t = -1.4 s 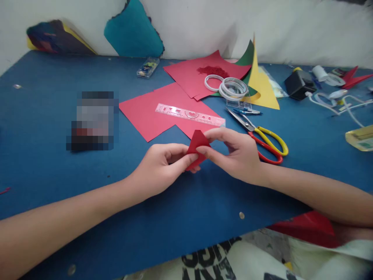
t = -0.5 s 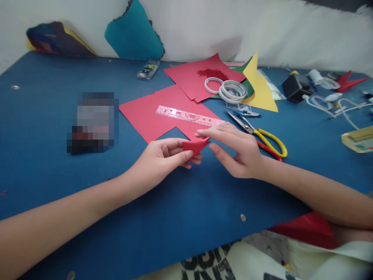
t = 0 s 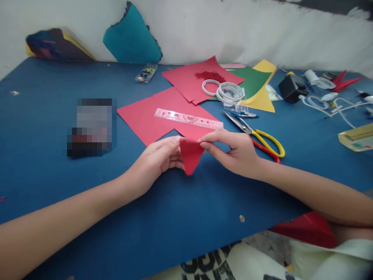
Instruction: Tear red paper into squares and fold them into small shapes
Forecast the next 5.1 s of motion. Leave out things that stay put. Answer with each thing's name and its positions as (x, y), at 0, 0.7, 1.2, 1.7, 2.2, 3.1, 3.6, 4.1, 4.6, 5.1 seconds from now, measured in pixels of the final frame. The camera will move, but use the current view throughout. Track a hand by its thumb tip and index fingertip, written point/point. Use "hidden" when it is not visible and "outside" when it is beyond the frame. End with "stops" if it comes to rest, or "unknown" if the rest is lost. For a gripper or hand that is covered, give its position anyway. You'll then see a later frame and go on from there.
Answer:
small folded red paper piece: (191, 154) (192, 149) (190, 153) (193, 160) (190, 154) (189, 154) (193, 149) (191, 146) stops
left hand: (186, 138)/(198, 146) (194, 150)/(197, 145) (190, 148)/(192, 159) (198, 162)/(202, 157) (191, 149)/(189, 158) (187, 154)/(192, 150) (188, 151)/(191, 153) (189, 145)/(189, 150) (186, 141)/(186, 140) (185, 139)/(190, 140)
right hand: (203, 145)/(199, 145) (204, 142)/(201, 143) (202, 151)/(198, 129) (205, 151)/(200, 148) (208, 146)/(204, 148) (208, 149)/(195, 149) (201, 144)/(198, 140) (202, 143)/(193, 140) (204, 151)/(195, 150) (200, 159)/(199, 153)

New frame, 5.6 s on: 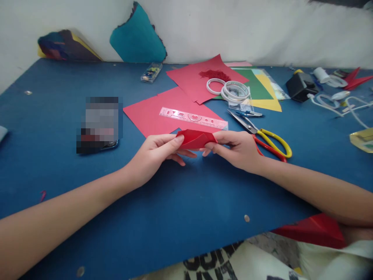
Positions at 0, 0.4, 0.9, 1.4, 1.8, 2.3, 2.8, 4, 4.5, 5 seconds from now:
small folded red paper piece: (196, 140) (197, 137) (196, 136) (201, 141) (198, 154) (200, 156) (203, 155) (196, 135) (195, 151) (196, 148)
left hand: (187, 137)/(198, 140) (196, 145)/(199, 149) (194, 140)/(196, 150) (190, 140)/(202, 145) (188, 142)/(198, 155) (195, 151)/(202, 153) (197, 154)/(204, 150) (179, 126)/(195, 146) (193, 150)/(195, 129) (194, 150)/(195, 132)
right hand: (207, 146)/(202, 146) (205, 142)/(208, 154) (204, 146)/(205, 150) (206, 150)/(203, 135) (209, 159)/(205, 168) (211, 157)/(202, 162) (211, 155)/(204, 157) (207, 143)/(203, 135) (210, 150)/(204, 150) (209, 148)/(206, 149)

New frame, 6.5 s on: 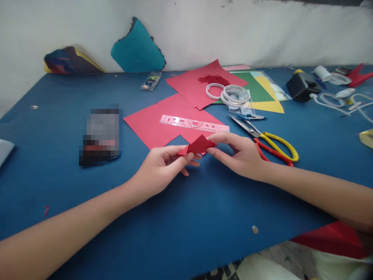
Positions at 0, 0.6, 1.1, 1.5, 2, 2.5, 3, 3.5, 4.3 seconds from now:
small folded red paper piece: (198, 146) (198, 147) (198, 147) (197, 148) (198, 150) (198, 163) (198, 159) (195, 152) (195, 155)
left hand: (197, 155)/(202, 152) (197, 153)/(199, 162) (198, 154)/(199, 161) (191, 146)/(200, 158) (195, 155)/(199, 162) (185, 163)/(190, 163) (187, 163)/(189, 164) (185, 154)/(181, 162) (188, 159)/(183, 160)
right hand: (210, 152)/(207, 140) (223, 136)/(210, 156) (207, 150)/(216, 161) (206, 151)/(214, 161) (208, 152)/(210, 159) (212, 162)/(208, 162) (210, 160)/(206, 159) (205, 153)/(206, 155) (206, 155)/(207, 157)

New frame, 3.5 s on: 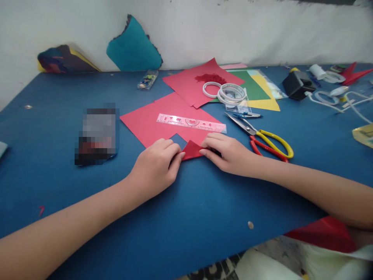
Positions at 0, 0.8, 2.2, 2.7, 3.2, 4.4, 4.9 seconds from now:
small folded red paper piece: (191, 151) (191, 153) (200, 177) (199, 171) (199, 169) (195, 161) (195, 163)
left hand: (182, 153)/(178, 160) (185, 158)/(180, 158) (190, 176)/(200, 177) (181, 165)/(195, 161) (183, 167)/(199, 165) (192, 166)/(193, 167) (188, 162)/(189, 164)
right hand: (201, 151)/(202, 153) (202, 153)/(203, 155) (208, 172)/(199, 168) (213, 171)/(205, 167) (211, 170)/(203, 166) (202, 164)/(203, 162) (203, 161)/(201, 162)

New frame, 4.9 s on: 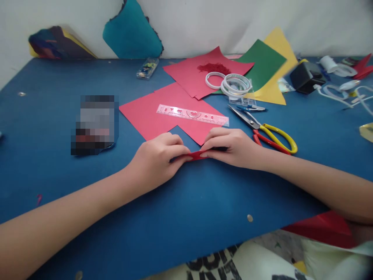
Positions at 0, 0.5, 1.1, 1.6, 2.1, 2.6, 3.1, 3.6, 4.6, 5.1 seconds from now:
small folded red paper piece: (196, 156) (196, 163) (196, 157) (197, 147) (204, 147) (193, 165) (195, 160) (199, 163) (193, 165) (192, 165)
left hand: (188, 155)/(189, 156) (184, 172)/(187, 163) (184, 163)/(190, 160) (187, 157)/(188, 159) (193, 159)/(189, 165) (203, 157)/(203, 161) (199, 156)/(205, 173) (201, 167)/(210, 176) (203, 171)/(193, 187) (204, 170)/(191, 187)
right hand: (204, 153)/(202, 155) (209, 164)/(209, 162) (207, 158)/(205, 156) (206, 148)/(209, 156) (206, 153)/(204, 158) (207, 169)/(204, 168) (200, 168)/(202, 169) (202, 163)/(198, 160) (200, 172)/(203, 165) (202, 169)/(200, 163)

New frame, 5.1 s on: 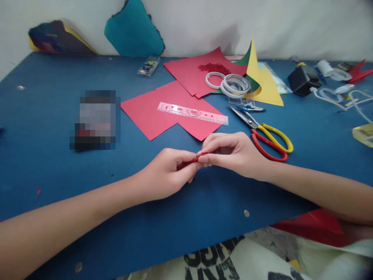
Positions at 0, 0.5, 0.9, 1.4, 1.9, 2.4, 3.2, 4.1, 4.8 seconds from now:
small folded red paper piece: (192, 160) (192, 144) (191, 147) (192, 152) (192, 153) (190, 149) (195, 146) (192, 140) (184, 121)
left hand: (204, 166)/(191, 182) (201, 149)/(194, 155) (199, 153)/(197, 163) (192, 140)/(191, 158) (190, 140)/(189, 160) (181, 112)/(177, 137) (201, 147)/(189, 164) (197, 141)/(185, 159) (185, 125)/(182, 139)
right hand: (201, 164)/(200, 158) (201, 155)/(209, 155) (200, 160)/(206, 159) (200, 157)/(209, 163) (200, 157)/(208, 161) (200, 157)/(206, 159) (200, 153)/(206, 160) (198, 144)/(201, 155) (221, 116)/(203, 124)

